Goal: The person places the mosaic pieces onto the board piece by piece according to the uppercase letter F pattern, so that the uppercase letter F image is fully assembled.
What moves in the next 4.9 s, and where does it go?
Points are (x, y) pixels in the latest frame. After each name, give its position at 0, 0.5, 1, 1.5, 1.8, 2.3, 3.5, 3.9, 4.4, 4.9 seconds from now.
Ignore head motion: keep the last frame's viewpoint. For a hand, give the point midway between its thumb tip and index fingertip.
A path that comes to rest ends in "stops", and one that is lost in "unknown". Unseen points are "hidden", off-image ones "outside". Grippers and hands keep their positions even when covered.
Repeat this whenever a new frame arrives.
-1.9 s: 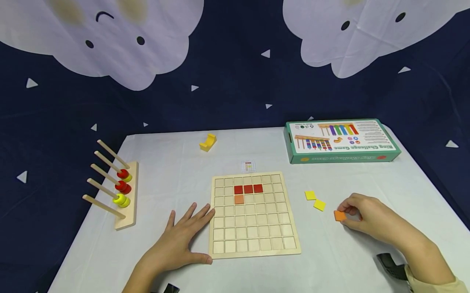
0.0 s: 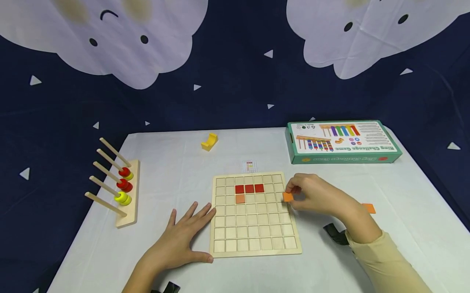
orange square mosaic tile: (288, 197) (269, 197) (254, 198) (244, 204) (242, 207) stops
right hand: (291, 201) (273, 200) (258, 200) (247, 206) (244, 208) (244, 210) (243, 211) (250, 205) (286, 194) (336, 198)

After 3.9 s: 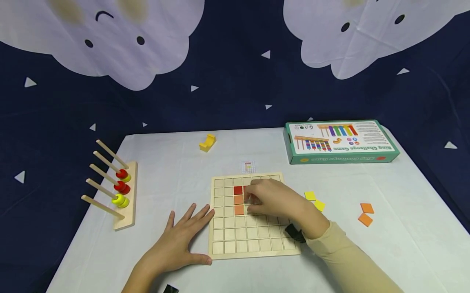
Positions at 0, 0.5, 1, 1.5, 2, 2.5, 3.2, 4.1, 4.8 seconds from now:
orange square mosaic tile: (365, 220) (365, 220) (365, 220) (365, 220) (366, 220) (363, 219) (354, 214) (334, 209) (300, 200)
right hand: (249, 206) (284, 195) (334, 198) (359, 213) (367, 220) (363, 220) (355, 218) (334, 212) (303, 204)

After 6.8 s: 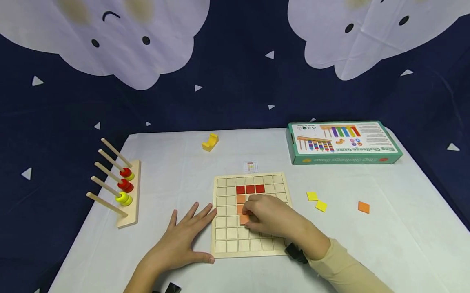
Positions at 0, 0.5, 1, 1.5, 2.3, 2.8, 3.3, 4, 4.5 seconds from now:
right hand: (247, 223) (246, 224) (246, 224) (251, 216) (305, 196) (335, 191) (355, 204) (361, 212) (364, 210)

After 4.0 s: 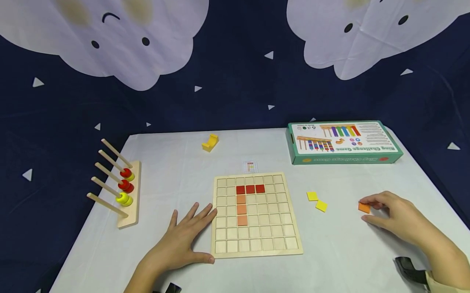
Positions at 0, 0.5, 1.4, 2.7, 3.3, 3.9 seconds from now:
orange square mosaic tile: (364, 208) (364, 207) (360, 207) (318, 204) (285, 209) (262, 219)
right hand: (361, 212) (364, 210) (363, 210) (319, 206) (287, 212) (264, 221)

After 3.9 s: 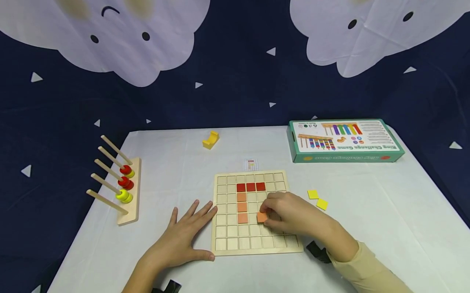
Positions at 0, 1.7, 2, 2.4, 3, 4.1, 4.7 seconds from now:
orange square mosaic tile: (262, 217) (244, 230) stops
right hand: (265, 219) (248, 231) (248, 231) (248, 232) (252, 226) (309, 193) (310, 193)

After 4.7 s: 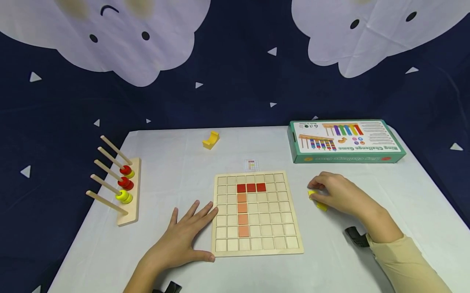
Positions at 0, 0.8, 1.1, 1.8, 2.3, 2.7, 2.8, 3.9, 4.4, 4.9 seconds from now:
yellow square mosaic tile: (312, 194) (313, 193) (312, 191) (293, 191) (273, 197) (258, 205) (256, 205) (253, 208) stops
right hand: (311, 194) (311, 195) (310, 194) (292, 194) (271, 200) (257, 207) (256, 208) (252, 212) stops

